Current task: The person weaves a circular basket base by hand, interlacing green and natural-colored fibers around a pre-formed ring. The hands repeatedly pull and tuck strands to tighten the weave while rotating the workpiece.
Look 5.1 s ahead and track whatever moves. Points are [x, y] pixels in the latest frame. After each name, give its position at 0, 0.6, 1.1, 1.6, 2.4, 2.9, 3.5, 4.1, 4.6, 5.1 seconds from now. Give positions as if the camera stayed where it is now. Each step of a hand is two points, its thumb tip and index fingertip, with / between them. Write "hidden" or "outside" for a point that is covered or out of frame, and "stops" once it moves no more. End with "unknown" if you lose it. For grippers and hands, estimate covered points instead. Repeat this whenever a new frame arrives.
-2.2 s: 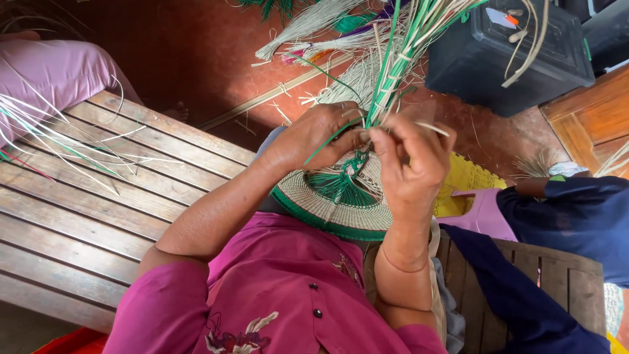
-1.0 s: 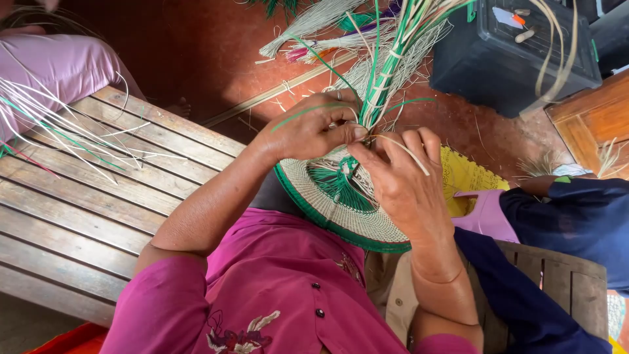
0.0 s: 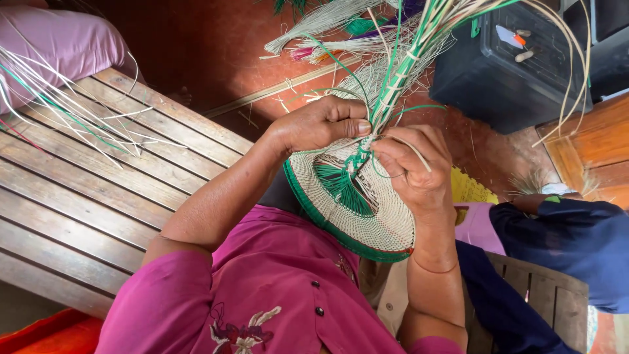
green and cream woven basket base with fiber bundle: [355, 162] [352, 165] [351, 168] [350, 167] [361, 169] [362, 167] [365, 166] [365, 170] stops
left hand: [368, 128]/[375, 134] [365, 135]/[382, 132] [363, 139]/[382, 132] [369, 143]/[386, 125] [380, 148]/[394, 136] [379, 142]/[385, 140] [375, 146]/[379, 148] [386, 144]/[382, 157] [379, 143]/[376, 154] [376, 143]/[371, 154]
right hand: [377, 147]/[373, 146] [378, 150]/[378, 138] [365, 165]/[367, 160] [400, 151]/[396, 137] [388, 160]/[398, 163] [389, 170]/[380, 166] [393, 175]/[381, 172] [380, 162]/[389, 162] [377, 157]/[385, 161] [383, 155]/[379, 154]

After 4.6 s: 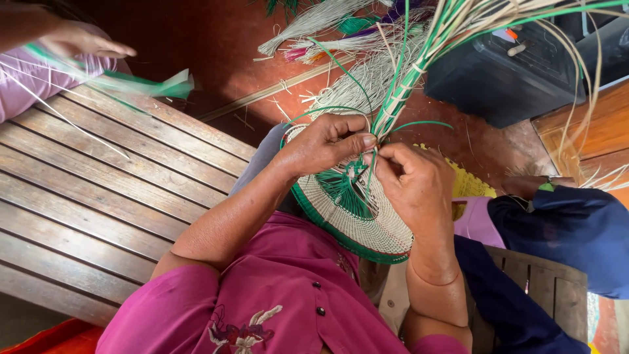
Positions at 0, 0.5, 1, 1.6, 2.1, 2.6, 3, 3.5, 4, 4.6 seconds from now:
left hand: [372, 142]/[369, 153] [368, 142]/[364, 153] [368, 151]/[371, 154] [359, 142]/[354, 152] [363, 153]/[362, 154] [371, 149]/[374, 154] [376, 151]/[382, 154] [382, 143]/[387, 151] [390, 148]/[387, 156] [385, 157]/[393, 132]
right hand: [370, 156]/[378, 159] [376, 154]/[372, 153] [411, 129]/[410, 127] [373, 157]/[377, 155] [376, 117]/[378, 123] [392, 169]/[394, 164] [374, 156]/[372, 150] [388, 145]/[385, 145] [379, 163]/[368, 160] [408, 167]/[399, 157]

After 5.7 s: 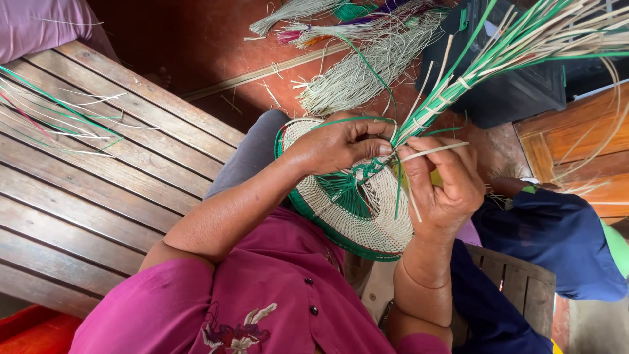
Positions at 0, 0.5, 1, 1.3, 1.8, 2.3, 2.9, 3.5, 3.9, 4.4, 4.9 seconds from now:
left hand: [395, 153]/[399, 155] [384, 146]/[390, 148] [382, 136]/[360, 148] [384, 143]/[370, 151] [381, 147]/[379, 156] [376, 144]/[373, 152] [377, 141]/[361, 153] [380, 144]/[389, 142] [376, 143]/[379, 147] [381, 145]/[382, 152] [393, 145]/[388, 153]
right hand: [403, 145]/[413, 137] [375, 179]/[374, 173] [424, 299]/[416, 282] [371, 163]/[387, 156] [393, 168]/[392, 167] [410, 160]/[410, 156] [425, 169]/[420, 152] [408, 122]/[404, 121] [392, 153]/[384, 147] [399, 156]/[392, 153] [397, 139]/[393, 134]

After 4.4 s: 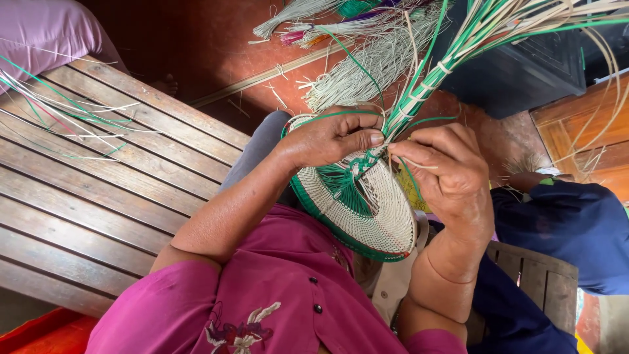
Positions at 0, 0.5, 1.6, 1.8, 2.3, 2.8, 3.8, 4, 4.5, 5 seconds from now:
green and cream woven basket base with fiber bundle: [362, 165] [363, 168] [361, 169] [361, 170] [358, 170] [354, 171] stops
left hand: [381, 142]/[382, 148] [392, 141]/[387, 149] [381, 145]/[367, 153] [382, 144]/[366, 149] [376, 144]/[373, 150] [376, 136]/[368, 145] [370, 149]/[353, 157] [363, 148]/[358, 159] [362, 140]/[360, 148] [364, 149]/[362, 146]
right hand: [398, 152]/[390, 149] [394, 135]/[390, 129] [371, 191]/[359, 173] [355, 198]/[351, 176] [376, 156]/[371, 153] [394, 154]/[400, 145] [446, 152]/[450, 160] [436, 103]/[432, 109] [407, 142]/[415, 117] [386, 123]/[392, 130]

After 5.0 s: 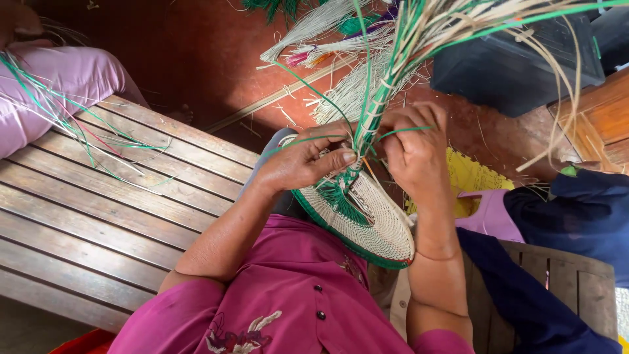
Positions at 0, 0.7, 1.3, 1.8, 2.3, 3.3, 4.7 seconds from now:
green and cream woven basket base with fiber bundle: [347, 177] [345, 179] [343, 179] [342, 144] [357, 164] [356, 167] [362, 171]
left hand: [356, 155]/[355, 153] [354, 154]/[350, 152] [350, 152]/[339, 166] [349, 102]/[363, 96] [368, 132]/[388, 131] [363, 141]/[377, 134] [372, 145]/[374, 149]
right hand: [378, 129]/[385, 135] [352, 159]/[350, 140] [354, 183]/[353, 167] [411, 263]/[402, 237] [427, 220]/[430, 225] [370, 141]/[375, 132] [380, 146]/[368, 139]

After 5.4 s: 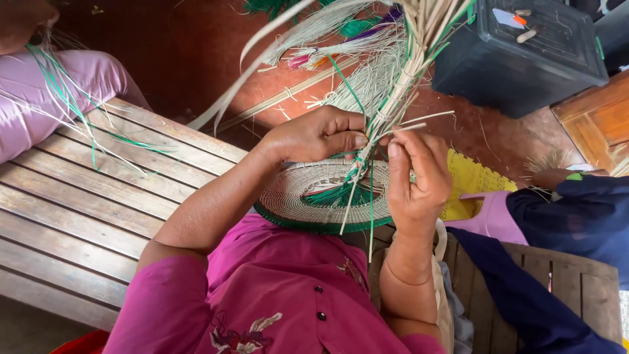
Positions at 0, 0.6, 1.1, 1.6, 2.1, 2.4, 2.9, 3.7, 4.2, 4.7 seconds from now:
green and cream woven basket base with fiber bundle: [355, 175] [361, 178] [359, 178] [362, 175] [362, 175] [353, 169] [354, 172] [348, 165] [339, 176] [336, 170]
left hand: [361, 141]/[370, 149] [377, 146]/[379, 154] [372, 147]/[377, 153] [374, 143]/[365, 149] [373, 145]/[371, 154] [367, 139]/[360, 151] [366, 137]/[367, 128] [363, 135]/[372, 144] [351, 155]/[351, 161] [347, 148]/[343, 149]
right hand: [396, 143]/[394, 128] [372, 150]/[354, 148] [373, 164]/[370, 157] [388, 130]/[392, 129] [382, 134]/[382, 133] [342, 179]/[339, 182] [367, 156]/[381, 152] [385, 152]/[391, 132] [375, 123]/[384, 129] [347, 149]/[353, 131]

